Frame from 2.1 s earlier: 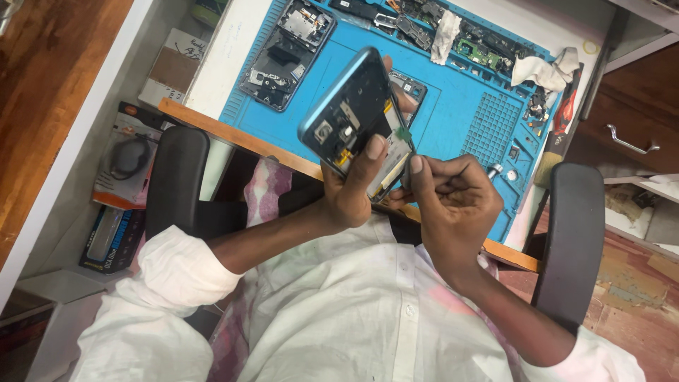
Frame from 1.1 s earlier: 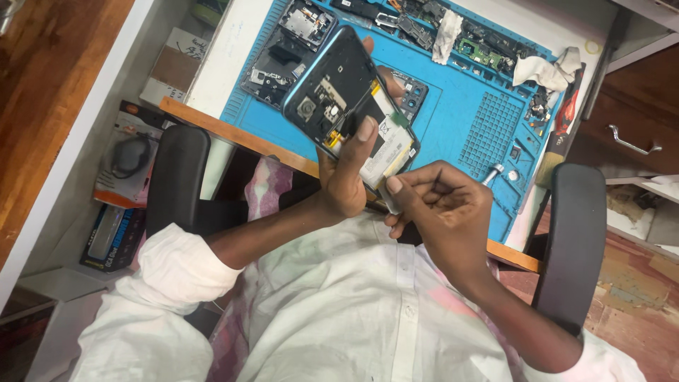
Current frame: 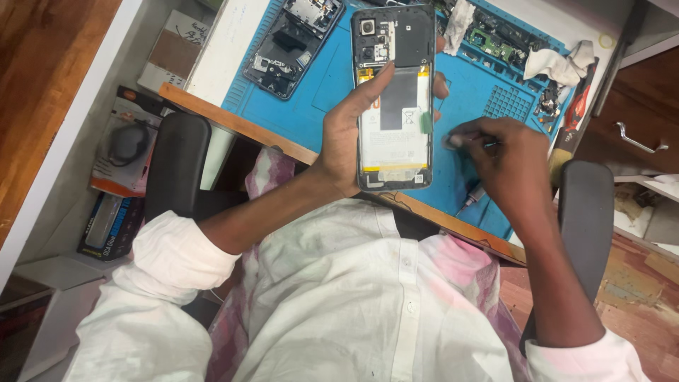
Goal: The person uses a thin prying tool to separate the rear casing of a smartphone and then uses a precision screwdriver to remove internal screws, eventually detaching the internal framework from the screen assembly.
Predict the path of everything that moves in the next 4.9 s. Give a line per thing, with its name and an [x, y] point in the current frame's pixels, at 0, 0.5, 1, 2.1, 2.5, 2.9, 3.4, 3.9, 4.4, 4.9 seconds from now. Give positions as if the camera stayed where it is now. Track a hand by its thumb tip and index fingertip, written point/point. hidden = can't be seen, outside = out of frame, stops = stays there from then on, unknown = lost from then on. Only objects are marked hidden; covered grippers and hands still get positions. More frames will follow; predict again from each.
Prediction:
smartphone screen assembly with battery: [394, 102] [383, 94] [387, 102] [387, 106] [388, 110] [389, 112] [390, 113] [373, 100] stops
black inner phone frame with blue rim: [394, 76] [382, 68] [386, 80] [388, 83] [389, 88] [390, 89] [392, 90] [372, 78] stops
grey precision screwdriver: [473, 195] [473, 195] [470, 148] [475, 151] [470, 179] [481, 161] [439, 174] [440, 157] [443, 156] [439, 147]
left hand: [383, 66]/[431, 51] [372, 61]/[422, 43] [381, 68]/[425, 53] [381, 71]/[431, 55] [384, 74]/[430, 66] [385, 73]/[435, 67] [390, 86]/[425, 76] [372, 69]/[404, 58] [376, 68]/[404, 62] [375, 68]/[401, 62]
right hand: [462, 140]/[456, 128] [471, 193]/[512, 140] [455, 149]/[515, 97] [465, 151]/[522, 110] [463, 177]/[495, 156] [473, 160]/[527, 126] [419, 178]/[452, 146] [444, 160]/[466, 115] [462, 147]/[462, 108] [441, 150]/[464, 101]

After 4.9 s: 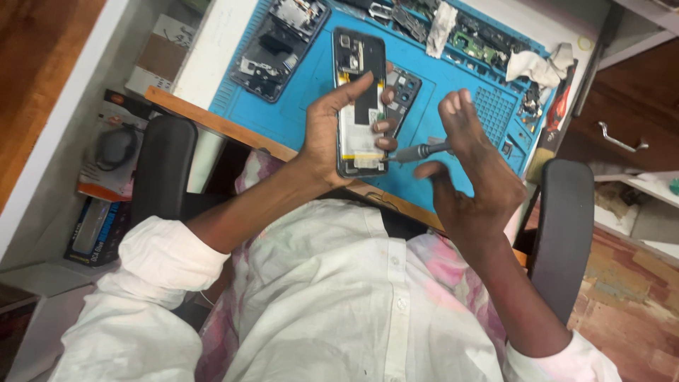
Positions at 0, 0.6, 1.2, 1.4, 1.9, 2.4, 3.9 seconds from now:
grey precision screwdriver: [424, 152] [429, 148] [432, 155] [430, 158] [430, 160] [436, 155] [433, 163]
left hand: [363, 77]/[388, 71] [362, 79]/[388, 76] [361, 77]/[390, 69] [361, 72]/[391, 62] [365, 73]/[395, 65] [362, 73]/[395, 62] [372, 86]/[405, 68]
right hand: [429, 154]/[446, 107] [437, 148]/[455, 97] [454, 158]/[465, 106] [471, 161]/[456, 110] [417, 166]/[445, 123] [453, 157]/[463, 110] [461, 168]/[447, 132]

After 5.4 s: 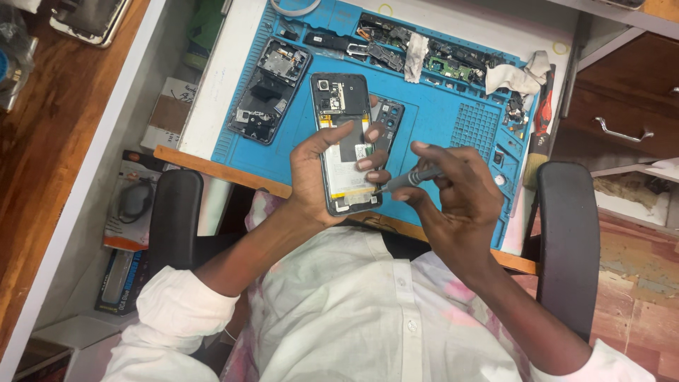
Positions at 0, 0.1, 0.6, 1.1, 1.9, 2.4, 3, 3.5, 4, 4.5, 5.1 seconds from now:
grey precision screwdriver: [414, 178] [408, 181] [413, 182] [415, 185] [409, 188] [402, 197] [400, 191] [396, 192] [396, 195] [396, 198] [398, 201]
left hand: [344, 125]/[372, 103] [342, 121]/[370, 101] [339, 122]/[371, 96] [339, 124]/[371, 101] [354, 132]/[374, 141] [355, 142]/[375, 113] [345, 136]/[363, 105] [344, 138]/[363, 103] [347, 141]/[364, 106] [347, 143]/[364, 104] [346, 144]/[372, 107]
right hand: [406, 191]/[419, 145] [420, 188]/[413, 152] [424, 182]/[426, 145] [431, 182]/[427, 138] [400, 196]/[432, 144] [390, 204]/[408, 169] [427, 182]/[415, 143] [399, 194]/[412, 155] [410, 191]/[415, 154] [427, 191]/[412, 155] [418, 195]/[421, 163]

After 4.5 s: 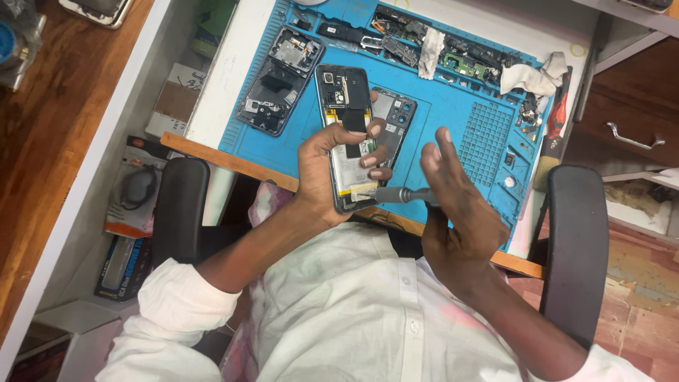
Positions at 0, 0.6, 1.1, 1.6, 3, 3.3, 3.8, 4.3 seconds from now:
smartphone screen assembly with battery: [348, 143] [353, 144] [350, 140] [342, 131] [345, 131] [344, 124] [363, 120] [368, 123]
black inner phone frame with blue rim: [346, 119] [350, 120] [346, 117] [337, 114] [339, 121] [339, 113] [367, 116] [375, 115]
grey precision screwdriver: [405, 195] [409, 199] [457, 152] [408, 190] [393, 190] [394, 185] [414, 163] [436, 161]
left hand: [356, 137]/[375, 97] [355, 138]/[383, 100] [349, 123]/[381, 89] [358, 103]/[356, 125] [377, 119]/[374, 114] [373, 114]/[357, 91] [394, 166]/[339, 71] [400, 163]/[351, 62]
right hand: [437, 189]/[425, 151] [428, 193]/[436, 161] [423, 183]/[428, 159] [390, 203]/[378, 171] [381, 207]/[373, 174] [373, 202]/[370, 171] [394, 179]/[397, 159] [412, 159]/[404, 143]

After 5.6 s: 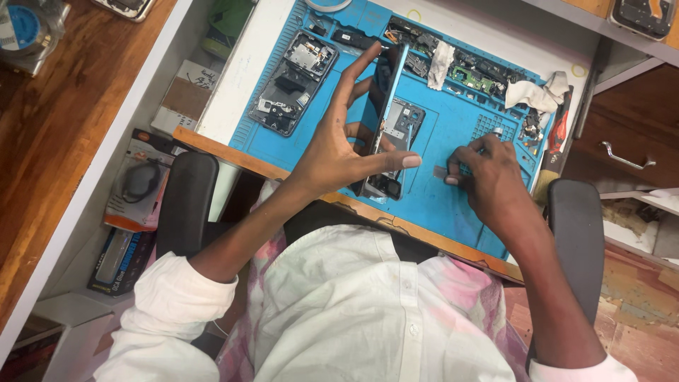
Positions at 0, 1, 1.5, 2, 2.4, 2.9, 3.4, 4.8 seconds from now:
smartphone screen assembly with battery: [380, 122] [409, 157] [406, 148] [396, 130] [331, 76] [309, 68] [310, 71] [332, 84]
black inner phone frame with blue rim: [390, 106] [443, 158] [460, 154] [498, 146] [493, 121] [382, 135] [381, 128] [393, 124]
grey precision screwdriver: [492, 140] [504, 155] stops
left hand: [412, 164]/[371, 47] [416, 148]/[426, 111] [415, 148]/[425, 93] [408, 162]/[408, 74] [330, 74]/[314, 15] [314, 61]/[289, 7] [312, 60]/[291, 8] [353, 89]/[332, 28]
right hand: [464, 179]/[454, 165] [440, 161]/[440, 154] [463, 146]/[449, 132] [503, 136]/[494, 131] [506, 98]/[502, 100] [400, 109]/[413, 106] [412, 107]/[419, 105] [429, 103]/[427, 100]

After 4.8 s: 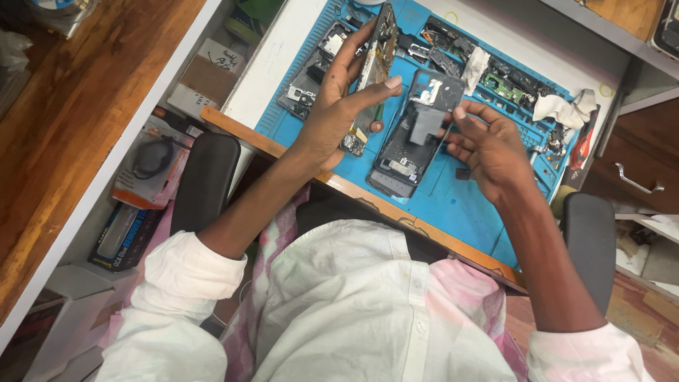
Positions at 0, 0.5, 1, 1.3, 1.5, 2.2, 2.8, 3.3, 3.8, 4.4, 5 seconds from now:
smartphone screen assembly with battery: [371, 81] [373, 82] [373, 82] [372, 83] [373, 82] [416, 128] [425, 157] [429, 160] [422, 151] [404, 115] [412, 120]
black inner phone frame with blue rim: [420, 127] [426, 139] [429, 145] [430, 146] [429, 147] hidden hidden [451, 177] stops
left hand: [395, 89]/[377, 23] [399, 91]/[379, 25] [400, 92]/[380, 24] [399, 92]/[379, 25] [398, 93]/[378, 26] [380, 78]/[454, 81] [408, 117]/[450, 100] [413, 119]/[448, 108] [396, 103]/[441, 96] [379, 77]/[412, 54] [405, 95]/[414, 57]
right hand: [459, 111]/[456, 107] [456, 123]/[462, 112] [467, 135]/[466, 129] [466, 139]/[466, 134] [467, 144]/[470, 137] [485, 102]/[484, 97] [447, 136]/[482, 109] [444, 166]/[449, 104] [449, 159]/[456, 109] [466, 120]/[461, 110] [485, 116]/[481, 116]

